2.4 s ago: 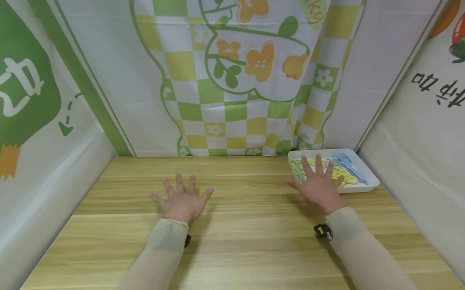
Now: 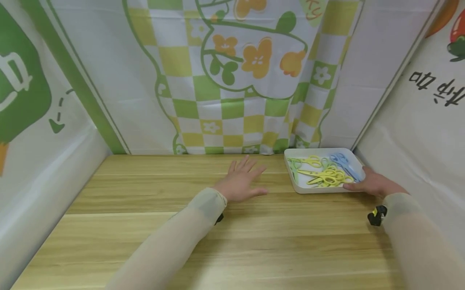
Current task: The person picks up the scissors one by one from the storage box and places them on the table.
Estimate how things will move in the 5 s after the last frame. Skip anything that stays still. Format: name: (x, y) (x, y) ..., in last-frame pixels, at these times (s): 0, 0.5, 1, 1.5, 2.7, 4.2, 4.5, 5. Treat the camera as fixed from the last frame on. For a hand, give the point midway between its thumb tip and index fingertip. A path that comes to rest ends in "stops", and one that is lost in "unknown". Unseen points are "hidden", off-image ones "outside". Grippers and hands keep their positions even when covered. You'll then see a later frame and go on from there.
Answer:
green scissors: (294, 168) (294, 168) hidden hidden (299, 175) (297, 178) (296, 177) (293, 175)
left hand: (261, 176) (281, 168) (294, 171) (297, 172) (293, 168) (285, 164) (283, 159) (280, 160)

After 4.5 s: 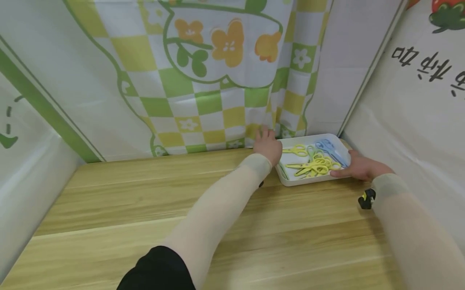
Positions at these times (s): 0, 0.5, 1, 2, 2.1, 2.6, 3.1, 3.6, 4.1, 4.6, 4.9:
green scissors: (283, 169) (280, 167) (288, 158) (240, 163) (233, 163) (204, 167) (178, 178) (155, 186) (152, 188) stops
left hand: (268, 151) (265, 153) (267, 149) (220, 162) (213, 164) (185, 166) (160, 180) (140, 186) (136, 191) (141, 185) (169, 173)

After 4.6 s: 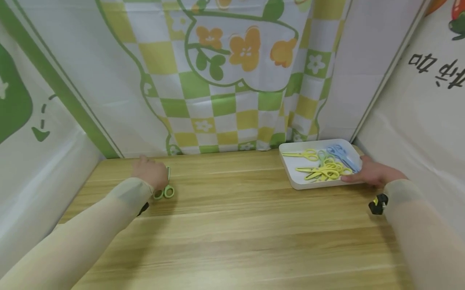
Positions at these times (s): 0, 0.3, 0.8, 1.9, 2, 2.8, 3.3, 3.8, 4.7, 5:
yellow scissors: (317, 170) (317, 170) (317, 170) hidden hidden (325, 168) (324, 168) (329, 169) (324, 170) (311, 174)
left hand: (157, 181) (183, 171) (279, 160) (322, 172) (321, 173) (314, 173) (308, 175) (311, 173) (303, 177) (290, 185)

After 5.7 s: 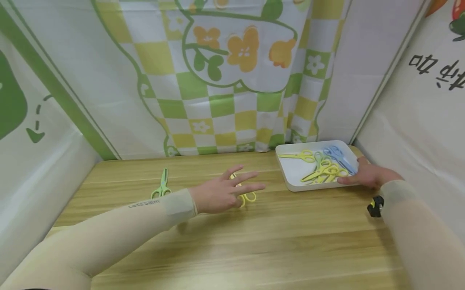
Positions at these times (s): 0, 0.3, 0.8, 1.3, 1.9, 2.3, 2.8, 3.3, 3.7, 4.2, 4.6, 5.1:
yellow scissors: (242, 192) (222, 193) (200, 190) (197, 190) (195, 184) (192, 183) (193, 183) (198, 181) stops
left hand: (229, 200) (209, 202) (187, 200) (193, 199) (186, 195) (183, 194) (188, 188) (234, 164) (292, 160) (309, 182) (305, 186) (302, 175)

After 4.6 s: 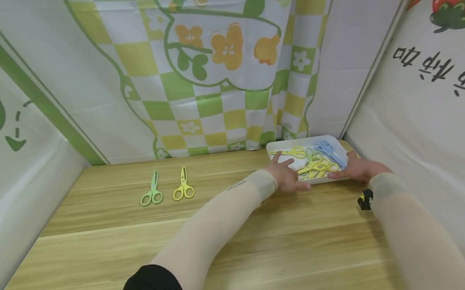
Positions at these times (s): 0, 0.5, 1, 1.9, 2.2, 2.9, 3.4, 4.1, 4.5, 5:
left hand: (296, 182) (293, 172) (296, 174) (305, 173) (306, 175) (301, 173) (295, 174) (294, 172) (291, 175) (289, 175)

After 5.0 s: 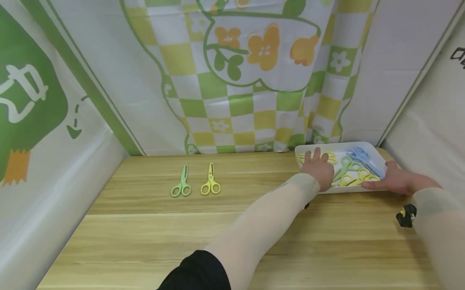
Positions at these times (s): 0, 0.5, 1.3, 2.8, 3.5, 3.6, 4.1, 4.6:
yellow scissors: hidden hidden (292, 167) (241, 181) (242, 181) (242, 180) (242, 172) (242, 172)
left hand: (318, 181) (308, 178) (283, 179) (229, 193) (239, 184) (250, 174) (295, 160) (320, 160)

